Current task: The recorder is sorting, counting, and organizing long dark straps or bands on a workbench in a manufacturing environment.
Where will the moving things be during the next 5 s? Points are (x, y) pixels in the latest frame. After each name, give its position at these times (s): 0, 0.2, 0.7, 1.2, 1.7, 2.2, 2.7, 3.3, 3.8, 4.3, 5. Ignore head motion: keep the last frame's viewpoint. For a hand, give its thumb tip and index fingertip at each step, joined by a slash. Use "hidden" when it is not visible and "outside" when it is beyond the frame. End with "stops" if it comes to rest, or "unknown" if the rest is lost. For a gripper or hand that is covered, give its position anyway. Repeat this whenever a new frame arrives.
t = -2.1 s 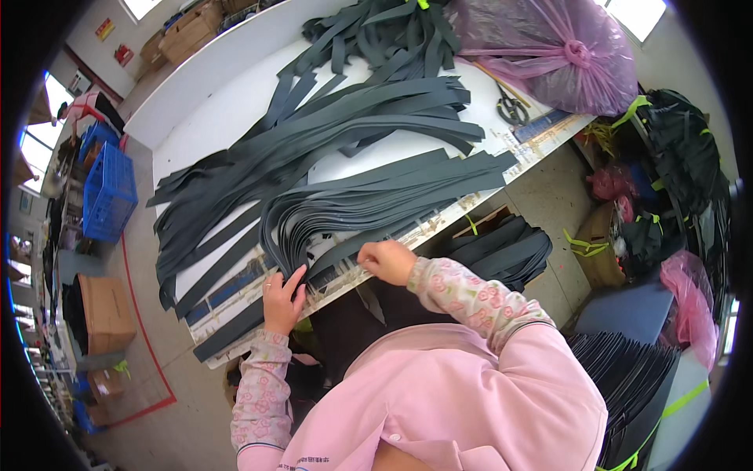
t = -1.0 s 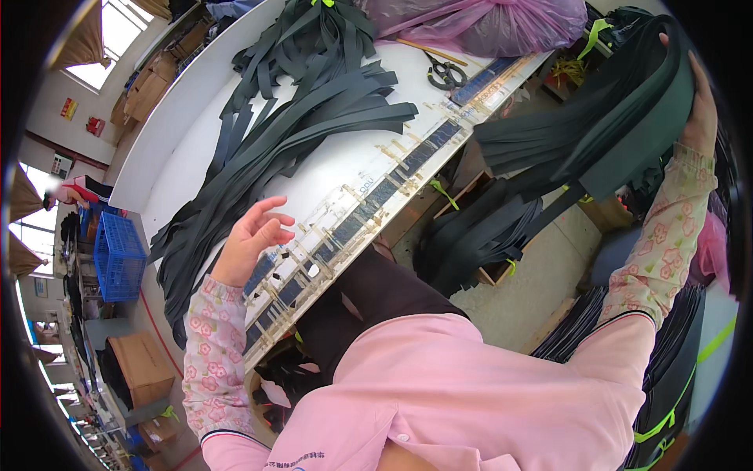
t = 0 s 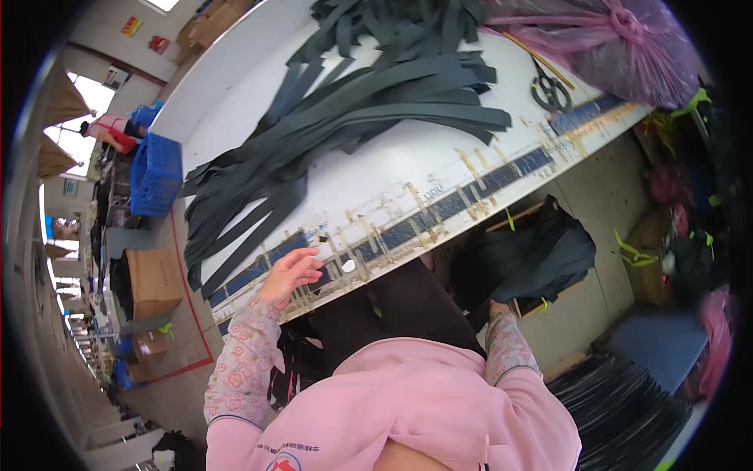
bundle of dark straps: (518, 261) (517, 258) (484, 272) stops
bundle of dark straps: (318, 118) (318, 118) (318, 118) (309, 144) (310, 145) (323, 143) (319, 152) (298, 126) (314, 140) stops
left hand: (309, 258)/(318, 253) (303, 262)/(311, 258) (285, 264)/(292, 259) (269, 176)/(257, 151) (278, 175)/(265, 140) (289, 180)/(277, 149) (283, 181)/(276, 153) (251, 151)/(248, 132) (272, 163)/(272, 136) (277, 163)/(275, 139) (284, 168)/(275, 142)
right hand: (487, 302)/(498, 304) (484, 299)/(494, 303) (475, 302)/(478, 306) (386, 113)/(382, 104) (302, 155)/(282, 133) (314, 167)/(297, 138) (309, 166)/(289, 139) (270, 133)/(265, 119) (299, 149)/(291, 132) (301, 154)/(292, 131) (309, 149)/(292, 133)

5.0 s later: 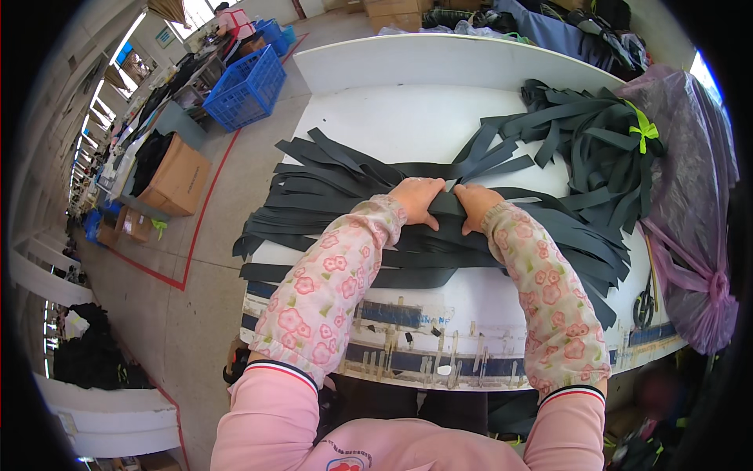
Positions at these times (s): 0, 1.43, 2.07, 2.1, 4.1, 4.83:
bundle of dark straps: (446, 205) hidden hidden hidden (267, 387) (269, 385)
left hand: (434, 227)/(442, 193) (339, 149)/(338, 97) (132, 432)/(186, 316) (139, 414)/(201, 311) (256, 379)/(256, 370) (217, 374)/(239, 340)

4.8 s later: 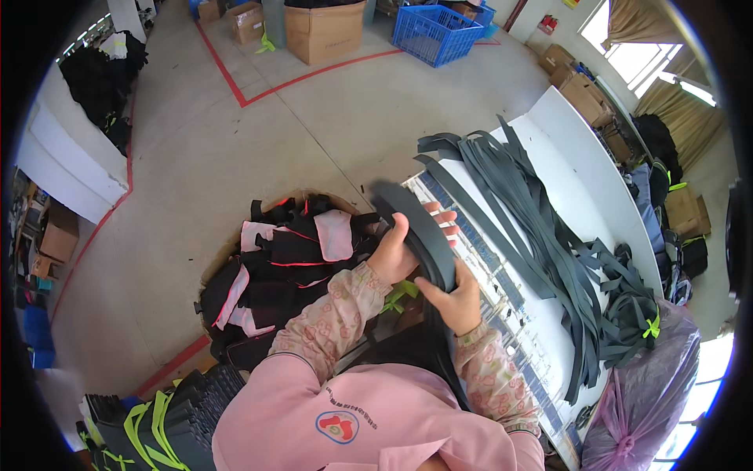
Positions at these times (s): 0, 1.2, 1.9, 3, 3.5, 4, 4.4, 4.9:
bundle of dark straps: (438, 268) (484, 297) (481, 300) (493, 307) (488, 307) (485, 317) (487, 321) (493, 322)
left hand: (400, 216)/(439, 210) (502, 287)/(523, 266) (507, 281)/(524, 257) (511, 292)/(537, 269) (506, 282)/(534, 271) (513, 296)/(532, 285) (513, 295)/(533, 286) (515, 304)/(536, 277)
right hand: (421, 282)/(437, 262) (544, 200)/(555, 167) (530, 247)/(523, 206) (570, 237)/(568, 177) (546, 264)/(546, 209) (551, 277)/(550, 224) (548, 282)/(556, 241) (568, 267)/(578, 221)

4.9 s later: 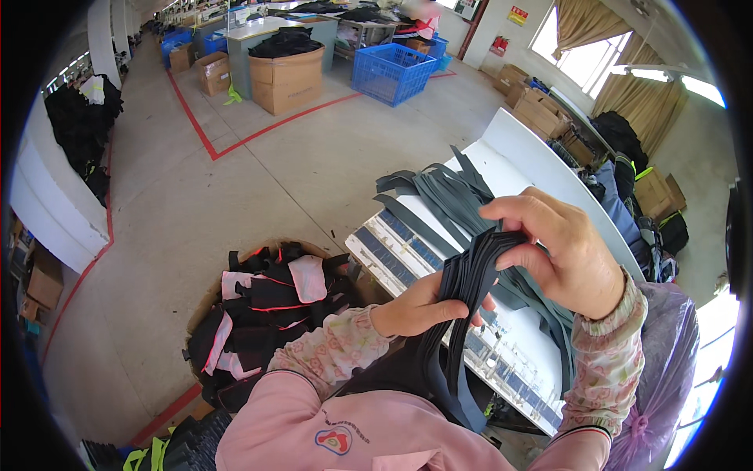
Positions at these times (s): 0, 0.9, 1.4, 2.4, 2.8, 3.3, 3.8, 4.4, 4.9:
bundle of dark straps: (447, 327) (447, 342) (444, 347) (457, 355) (458, 350) (459, 354) (458, 366) (455, 369) (460, 372)
left hand: (467, 310)/(487, 285) (470, 326)/(489, 299) (463, 337)/(488, 318) (486, 353)/(509, 315) (486, 345)/(507, 309) (485, 346)/(508, 311) (483, 364)/(508, 334) (475, 373)/(506, 341) (481, 375)/(512, 344)
right hand: (504, 268)/(501, 226) (486, 303)/(469, 258) (494, 316)/(474, 273) (510, 350)/(479, 259) (517, 315)/(503, 267) (519, 325)/(517, 296) (515, 318)/(522, 309) (513, 322)/(521, 314) (502, 353)/(486, 314)

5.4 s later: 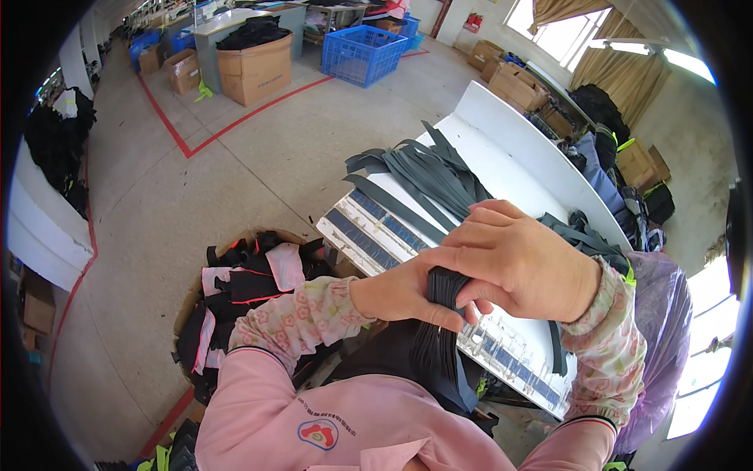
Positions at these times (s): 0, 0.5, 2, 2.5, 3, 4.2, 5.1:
bundle of dark straps: (437, 344) (462, 325) (596, 347) (555, 258) (471, 236) (432, 297) (396, 264)
left hand: (461, 339)/(488, 301) (475, 300)/(476, 278) unknown
right hand: (470, 305)/(437, 261) (458, 276)/(448, 234) (541, 379)/(552, 370) (491, 393)/(501, 385) (492, 415)/(506, 404) (540, 350)/(546, 332) (370, 235)/(374, 218)

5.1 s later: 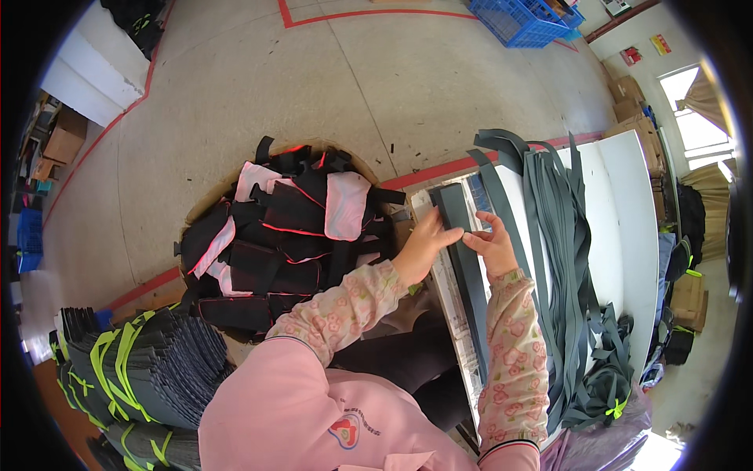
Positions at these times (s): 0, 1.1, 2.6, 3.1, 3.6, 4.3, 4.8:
bundle of dark straps: (473, 288) (466, 285) (492, 373) (492, 407) (496, 410) (497, 408) (486, 376)
left hand: (460, 231)/(461, 206) (459, 227)/(463, 223) (475, 334)/(487, 334) (464, 331)/(471, 333) (466, 320)/(472, 323) (468, 325)/(473, 330) (470, 342)/(476, 348)
right hand: (465, 237)/(477, 215) (458, 233)/(472, 217) (484, 396)/(499, 389) (500, 433)/(509, 434) (505, 443)/(509, 443) (510, 441)/(518, 442) (499, 376)/(505, 375)

